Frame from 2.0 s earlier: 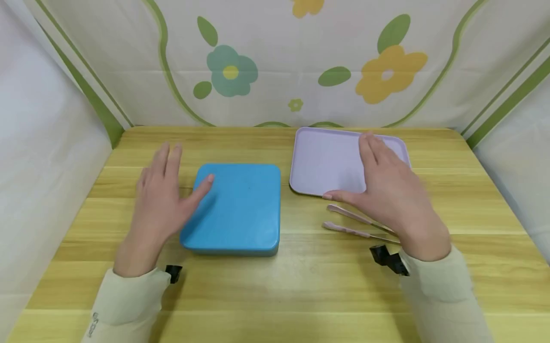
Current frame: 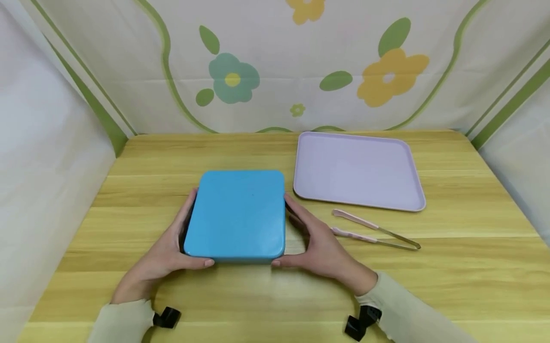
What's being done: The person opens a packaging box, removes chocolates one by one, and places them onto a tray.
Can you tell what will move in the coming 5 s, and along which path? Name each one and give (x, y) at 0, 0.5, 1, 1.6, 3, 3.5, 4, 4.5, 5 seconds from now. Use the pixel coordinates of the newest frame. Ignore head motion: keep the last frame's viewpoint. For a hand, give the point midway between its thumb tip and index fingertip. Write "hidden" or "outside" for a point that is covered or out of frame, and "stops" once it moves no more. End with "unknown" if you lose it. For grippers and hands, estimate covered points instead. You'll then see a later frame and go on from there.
blue square tin lid: (238, 213) (238, 213) (238, 214) (239, 212) (239, 210) (240, 210) (241, 208) (242, 200) (243, 201)
right hand: (278, 230) (278, 230) (279, 230) (280, 227) (281, 225) (281, 225) (283, 224) (284, 217) (285, 217)

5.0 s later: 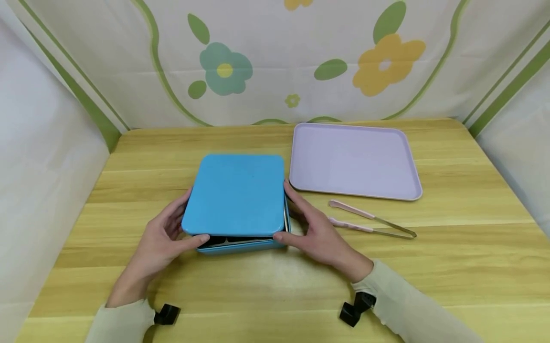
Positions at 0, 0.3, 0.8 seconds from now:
blue square tin lid: (237, 194) (235, 194) (233, 177)
left hand: (196, 214) (195, 210) (186, 189)
right hand: (280, 210) (280, 204) (279, 173)

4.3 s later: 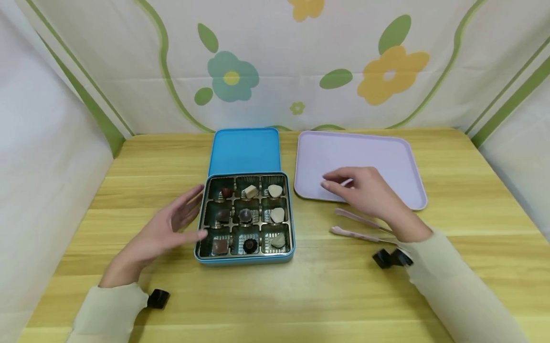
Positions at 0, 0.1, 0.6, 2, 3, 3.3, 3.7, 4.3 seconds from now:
pink-tipped metal tongs: (375, 232) (375, 232) (375, 232) (375, 235) (375, 223) (366, 210) (345, 185) (317, 180)
left hand: (201, 207) (202, 215) (202, 227) (205, 230) stops
right hand: (324, 181) (339, 188) (381, 224) (377, 236) (375, 226) (369, 213) (348, 187) (319, 184)

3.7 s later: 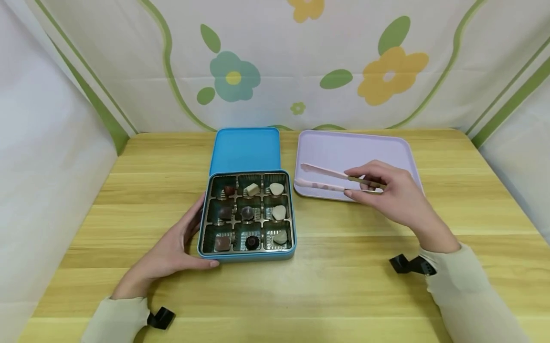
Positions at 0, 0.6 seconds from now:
pink-tipped metal tongs: (345, 183) (318, 177)
right hand: (349, 185) (320, 182)

